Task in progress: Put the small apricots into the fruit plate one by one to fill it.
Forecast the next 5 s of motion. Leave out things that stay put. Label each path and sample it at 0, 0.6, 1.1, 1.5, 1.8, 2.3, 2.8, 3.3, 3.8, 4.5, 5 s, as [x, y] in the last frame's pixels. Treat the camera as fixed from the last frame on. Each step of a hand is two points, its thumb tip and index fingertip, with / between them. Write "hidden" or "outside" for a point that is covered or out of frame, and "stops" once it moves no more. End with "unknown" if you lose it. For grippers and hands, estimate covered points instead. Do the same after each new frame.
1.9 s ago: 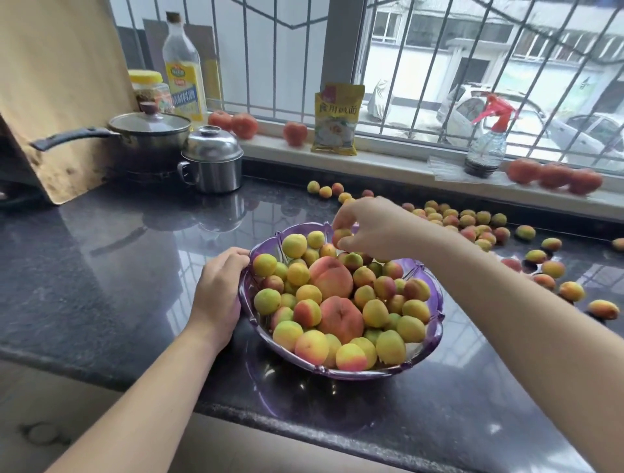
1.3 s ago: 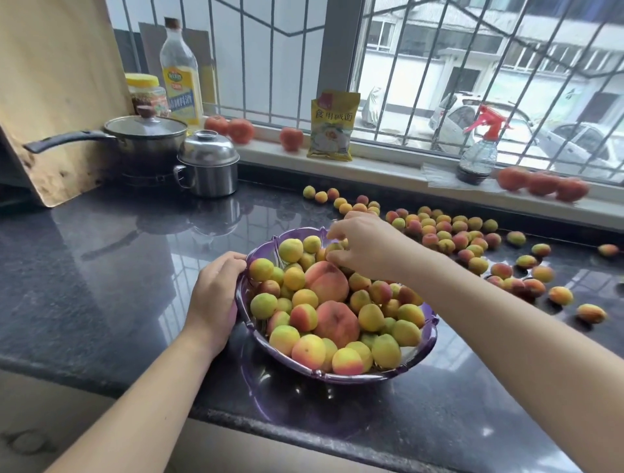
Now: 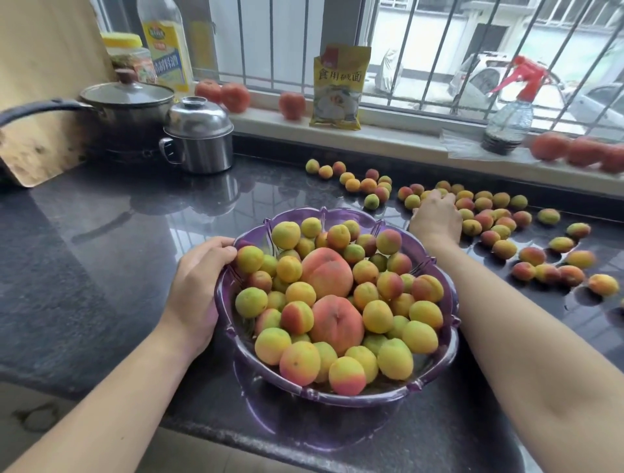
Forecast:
yellow-green apricot: hidden [446, 217] [306, 233] [302, 242] stops
green apricot: [371, 202] [371, 202] [371, 202] [371, 202] [371, 202] [371, 202] [371, 200] [383, 206] [429, 223] [349, 285] [349, 284]
right hand: [422, 211]/[434, 201] [430, 222]/[434, 199] [309, 243]/[289, 221] [312, 247]/[283, 233] [308, 245]/[281, 231] [425, 214]/[409, 204] [370, 200]/[372, 187] [374, 210]/[379, 197] [437, 207]/[416, 206] [344, 289]/[340, 267] [405, 232]/[391, 227]

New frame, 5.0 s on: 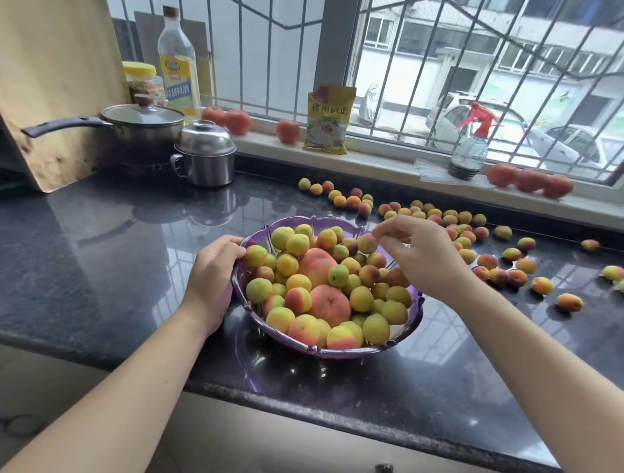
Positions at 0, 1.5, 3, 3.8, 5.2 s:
purple fruit bowl: [327, 288] [327, 288] [327, 288] [332, 293] [246, 256]
red apricot: hidden hidden [306, 265] [235, 238] [235, 238]
yellow-green apricot: [304, 184] [304, 184] [304, 184] [304, 184] [290, 167]
left hand: [242, 248]/[256, 251] [241, 250]/[255, 248] [241, 248]/[258, 252] [245, 248]/[267, 241] [202, 192]/[233, 192]
right hand: [382, 234]/[371, 230] [453, 248]/[461, 248] [306, 259]/[296, 252] [345, 221]/[340, 234] [284, 171]/[282, 161]

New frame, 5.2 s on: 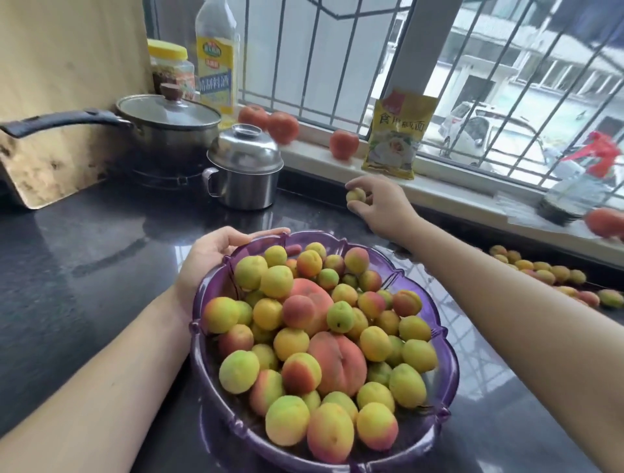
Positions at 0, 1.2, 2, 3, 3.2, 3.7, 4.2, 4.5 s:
yellow-green apricot: [355, 196] [367, 389] [361, 388] stops
orange-red apricot: [377, 222] [377, 222] [377, 222] [402, 232] [441, 256] [395, 363] [390, 371] [391, 377]
left hand: [256, 239]/[293, 235] [248, 249]/[282, 242] [248, 244]/[281, 237] [260, 242]/[294, 241] [259, 243]/[294, 244] [256, 255]/[292, 250] [259, 255]/[292, 242] [257, 254]/[291, 240]
right hand: [350, 203]/[347, 188] [380, 408]/[350, 381] [415, 239]/[399, 235] [398, 236]/[397, 221] [446, 255]/[433, 240] [392, 370]/[383, 344] [386, 383]/[369, 348] [440, 242]/[430, 246]

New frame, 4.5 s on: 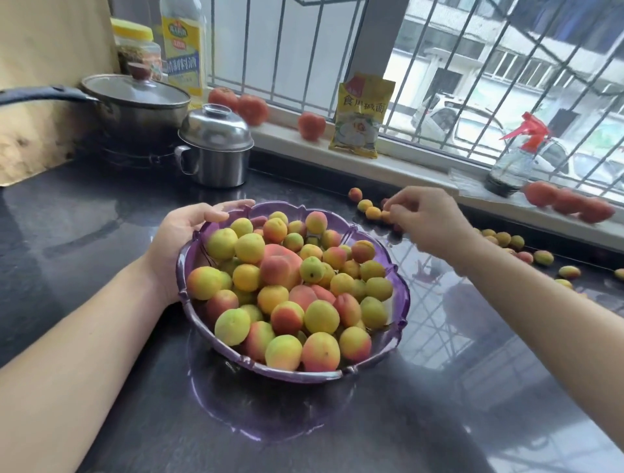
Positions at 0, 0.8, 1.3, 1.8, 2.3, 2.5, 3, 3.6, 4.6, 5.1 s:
red and yellow apricot: [355, 194] [351, 187] [398, 182] [362, 260] [352, 262] stops
yellow apricot: [365, 206] [365, 206] [365, 206] [365, 206] [365, 206] [365, 206] [362, 205] [369, 181] [322, 233] [322, 237]
right hand: [393, 205]/[385, 210] [349, 195]/[350, 189] [390, 186]/[381, 169] [360, 266]/[352, 244] [353, 256]/[341, 240] [407, 203]/[394, 201] [365, 208]/[357, 194] [368, 179]/[363, 168] [315, 232]/[314, 219] [315, 230]/[314, 218]

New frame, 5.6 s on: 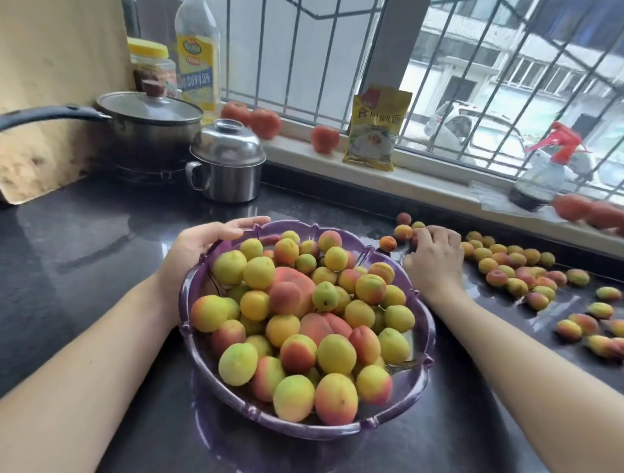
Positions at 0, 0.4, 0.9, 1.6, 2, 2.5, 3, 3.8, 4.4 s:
orange apricot: [387, 244] [387, 244] [396, 242] [336, 246] [309, 264] [312, 271] stops
yellow-orange apricot: [403, 233] [403, 233] [403, 233] [403, 233] [403, 233] [401, 233] [399, 232] [401, 233] [352, 196]
right hand: [414, 255]/[415, 239] [391, 249]/[382, 231] [391, 250]/[396, 239] [336, 256]/[321, 226] [305, 262]/[288, 253] [383, 204]/[370, 205] [401, 245]/[397, 228] [395, 234]/[403, 224] [349, 205]/[342, 181]

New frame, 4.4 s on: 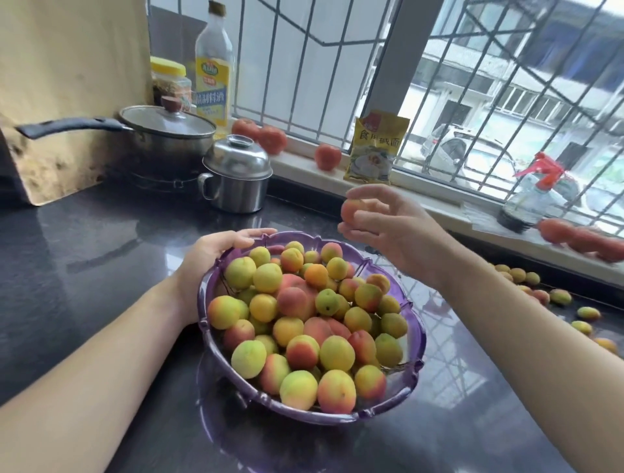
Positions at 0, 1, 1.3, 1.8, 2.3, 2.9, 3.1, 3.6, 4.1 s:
purple fruit bowl: [312, 327] [312, 327] [312, 327] [312, 327] [311, 327] [365, 342] [394, 354] [385, 352] [376, 343]
yellow-orange apricot: [354, 212] [274, 261] [268, 275] stops
red-blushed apricot: [413, 257] [413, 257] [413, 257] [413, 257] [433, 264] [485, 321] [507, 318] [440, 354] [409, 349]
left hand: [254, 244]/[280, 236] [253, 244]/[282, 237] [255, 243]/[280, 237] [255, 245]/[282, 238] [248, 243]/[275, 237] [245, 290]/[260, 273] [249, 305]/[254, 285] [242, 302]/[258, 286] [239, 299]/[252, 282]
right hand: [352, 219]/[346, 199] [283, 270]/[266, 254] [396, 240]/[382, 228] [409, 260]/[422, 253] [419, 261]/[422, 256] [446, 306]/[440, 294] [459, 301]/[450, 281] [394, 340]/[379, 314] [378, 336]/[363, 313]

